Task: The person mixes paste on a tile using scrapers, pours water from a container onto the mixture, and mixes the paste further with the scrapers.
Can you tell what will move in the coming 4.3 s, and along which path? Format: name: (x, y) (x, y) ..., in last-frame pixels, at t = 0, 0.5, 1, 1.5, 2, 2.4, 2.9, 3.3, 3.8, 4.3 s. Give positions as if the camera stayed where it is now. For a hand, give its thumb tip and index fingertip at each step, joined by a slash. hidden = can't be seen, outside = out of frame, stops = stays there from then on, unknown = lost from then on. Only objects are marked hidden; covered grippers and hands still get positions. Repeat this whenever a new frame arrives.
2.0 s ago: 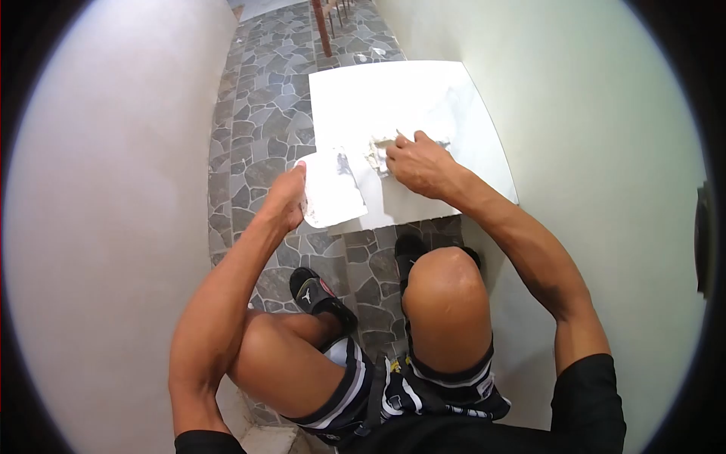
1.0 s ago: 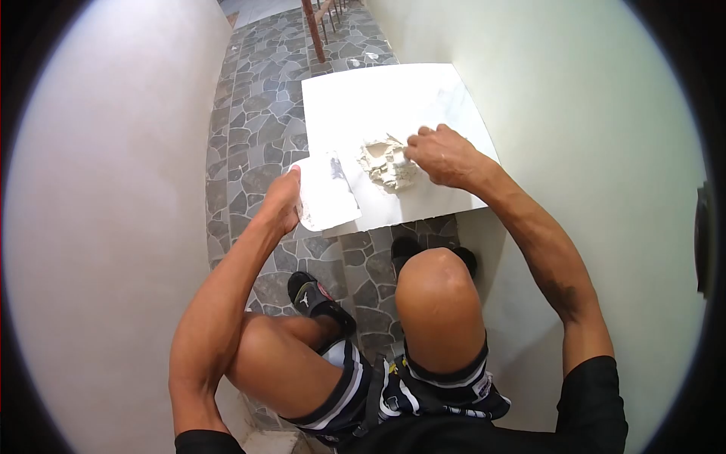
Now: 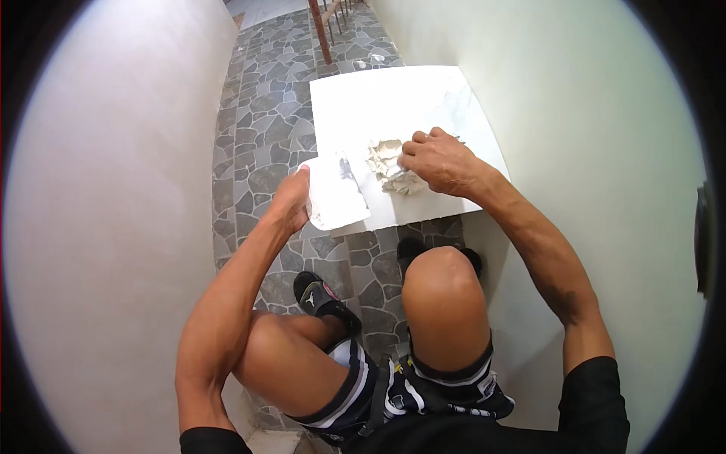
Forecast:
pale metal scraper: (336, 191) (335, 192) (335, 193) (332, 192) (332, 193) (320, 184) (306, 169) (307, 175) (305, 187) (311, 202)
dark paste-stained metal scraper: (412, 163) (428, 171) (430, 191) (433, 190) (438, 164) (447, 176) stops
green and yellow water container: (473, 261) (473, 261) (473, 261) (473, 261) (473, 261) (473, 261) (473, 261) (468, 273) (488, 283) (480, 179)
left hand: (310, 166)/(327, 171) (306, 166)/(323, 169) (306, 167)/(323, 170) (308, 166)/(323, 171) (309, 166)/(323, 171) (302, 150)/(316, 155) (273, 123)/(284, 128) (271, 130)/(283, 145) (285, 140)/(282, 154) (306, 158)/(293, 163)
right hand: (417, 166)/(417, 167) (430, 179)/(427, 179) (440, 197)/(428, 188) (434, 201)/(423, 189) (450, 174)/(438, 162) (488, 246)/(487, 228) (462, 290)/(470, 282) (459, 288)/(468, 284) (492, 295)/(510, 287) (494, 197)/(524, 176)

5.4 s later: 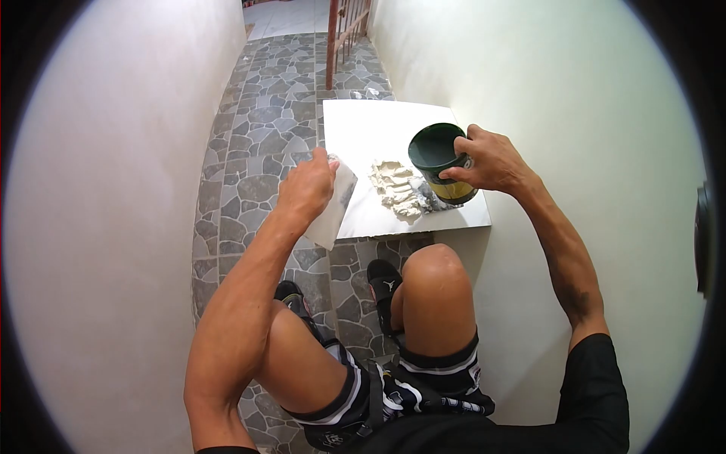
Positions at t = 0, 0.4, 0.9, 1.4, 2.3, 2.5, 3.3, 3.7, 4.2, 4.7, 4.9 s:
pale metal scraper: (331, 202) (331, 203) (332, 205) (332, 208) (322, 203) (327, 204) (337, 206) (339, 206) (344, 206) (349, 198) (347, 196)
dark paste-stained metal scraper: (434, 199) (434, 199) (434, 199) (434, 199) (434, 199) (434, 199) (434, 199) (432, 192) (420, 168) (466, 183) (462, 186)
green and yellow water container: (442, 163) (433, 163) (428, 160) (429, 149) (456, 285) (451, 288) (458, 295) stops
left hand: (335, 163)/(319, 165) (336, 162)/(319, 165) (337, 163)/(320, 167) (334, 165)/(319, 167) (324, 178)/(311, 179) (330, 177)/(316, 178) (341, 179)/(326, 178) (345, 180)/(329, 180) (349, 181)/(334, 181) (352, 173)/(342, 166) (346, 173)/(339, 170)
right hand: (448, 177)/(465, 157) (440, 179)/(454, 156) (433, 178)/(446, 154) (436, 163)/(454, 145) (448, 304)/(462, 300) (443, 308)/(456, 303) (451, 232)/(453, 219) (445, 209)/(444, 208) (436, 159)/(436, 158) (475, 168)/(475, 175) (468, 173)/(470, 180)

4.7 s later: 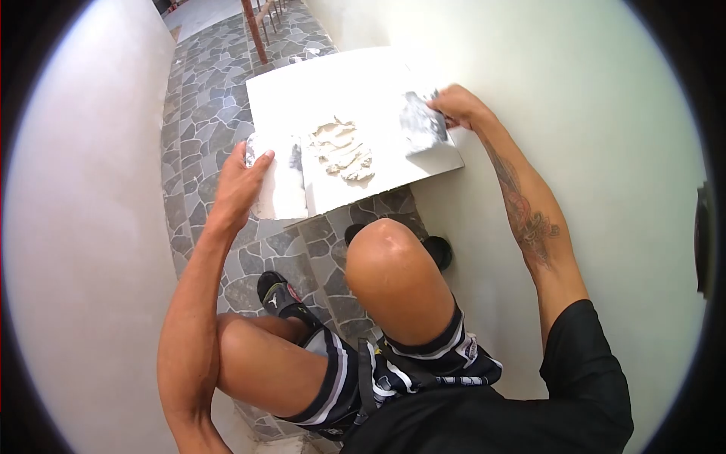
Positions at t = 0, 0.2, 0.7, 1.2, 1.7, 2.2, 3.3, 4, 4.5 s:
pale metal scraper: (279, 178) (277, 176) (283, 177) (291, 169) (273, 151) (338, 115) (321, 123) (274, 128) (263, 133)
dark paste-stained metal scraper: (422, 121) (420, 126) (384, 140) (357, 141) (389, 187) (357, 135) (358, 129) (339, 154) (345, 127)
left hand: (272, 151)/(264, 145) (266, 153)/(262, 150) (268, 156)/(268, 155) (275, 143)/(265, 142) (267, 126)/(256, 118) (340, 109)/(330, 96) (314, 101)/(302, 98) (255, 109)/(251, 109) (243, 118)/(243, 117)
right hand: (426, 103)/(428, 110) (420, 110)/(425, 117) (379, 121)/(387, 124) (340, 117)/(348, 116) (405, 172)/(407, 178) (359, 117)/(361, 123) (352, 108)/(355, 112) (353, 164)/(337, 150) (355, 138)/(346, 128)

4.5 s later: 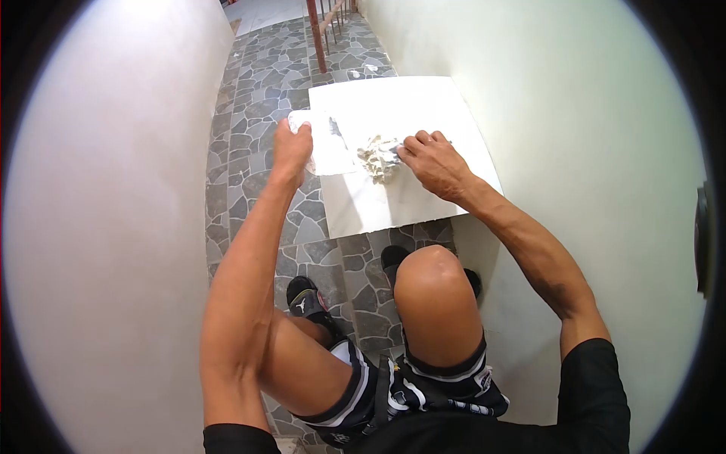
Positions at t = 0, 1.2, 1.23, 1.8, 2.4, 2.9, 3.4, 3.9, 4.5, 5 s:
dark paste-stained metal scraper: (403, 151) (382, 146) (383, 144) (390, 160) (395, 156) (376, 162) (398, 142) (388, 146) (414, 204) (383, 150)
left hand: (308, 125)/(307, 123) (304, 125)/(300, 123) (304, 125)/(301, 123) (306, 122)/(303, 121) (320, 114)/(307, 104) (316, 119)/(308, 112) (320, 120)/(311, 112) (321, 117)/(313, 113) (319, 117)/(310, 109) (318, 117)/(307, 110)
right hand: (413, 163)/(405, 152) (405, 141)/(397, 138) (406, 141)/(397, 139) (408, 166)/(402, 161) (417, 159)/(409, 159) (394, 171)/(394, 167) (409, 145)/(408, 145) (400, 156)/(401, 155) (431, 213)/(423, 200) (404, 153)/(400, 149)

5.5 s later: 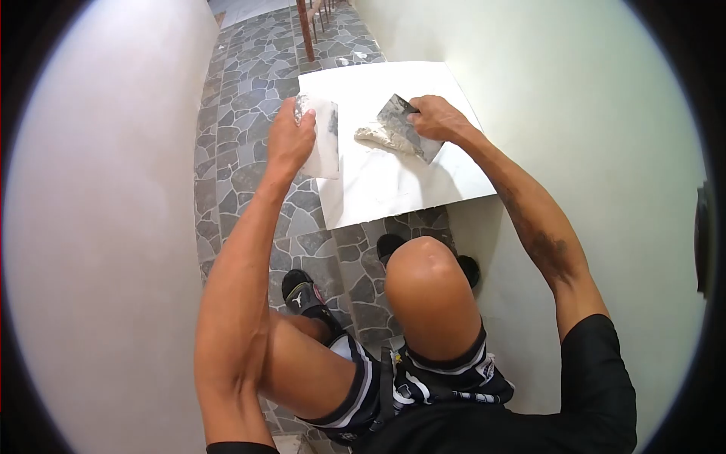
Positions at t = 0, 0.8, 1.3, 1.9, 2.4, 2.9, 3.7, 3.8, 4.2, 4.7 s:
dark paste-stained metal scraper: (407, 128) (375, 152) (398, 147) (379, 136) (383, 142) (407, 160) (411, 199) (399, 173) (394, 122) (400, 157)
right hand: (413, 116)/(416, 115) (389, 167)/(386, 159) (415, 158)/(406, 149) (394, 140)/(391, 138) (399, 142)/(397, 143) (424, 169)/(414, 161) (432, 213)/(419, 195) (420, 183)/(409, 174) (417, 127)/(409, 126) (417, 172)/(412, 163)

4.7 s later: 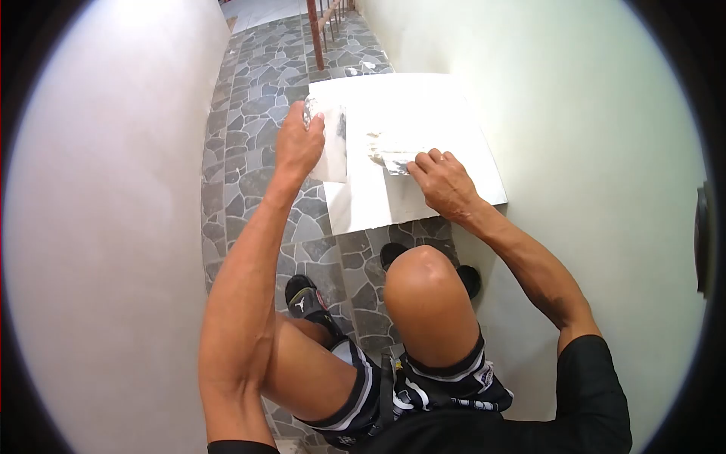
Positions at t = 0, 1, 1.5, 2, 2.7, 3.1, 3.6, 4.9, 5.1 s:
pale metal scraper: (328, 140) (312, 138) (349, 139) (432, 110) (433, 131) (417, 150) (421, 122) (399, 147) (396, 148)
dark paste-stained metal scraper: (405, 162) (419, 142) (468, 153) (439, 137) (489, 117) (463, 156) (433, 125) (441, 160) (445, 166)
left hand: (318, 113)/(308, 105) (302, 114)/(286, 104) (338, 112)/(330, 106) (432, 119)/(423, 111) (416, 135)/(416, 123) (392, 149)/(394, 144) (398, 129)/(398, 121) (386, 126)/(387, 133) (383, 128)/(385, 134)
right hand: (422, 177)/(416, 168) (426, 140)/(431, 141) (476, 139)/(470, 145) (438, 133)/(437, 143) (508, 126)/(506, 130) (493, 162)/(485, 156) (450, 127)/(446, 127) (441, 144)/(440, 161) (446, 154)/(440, 170)

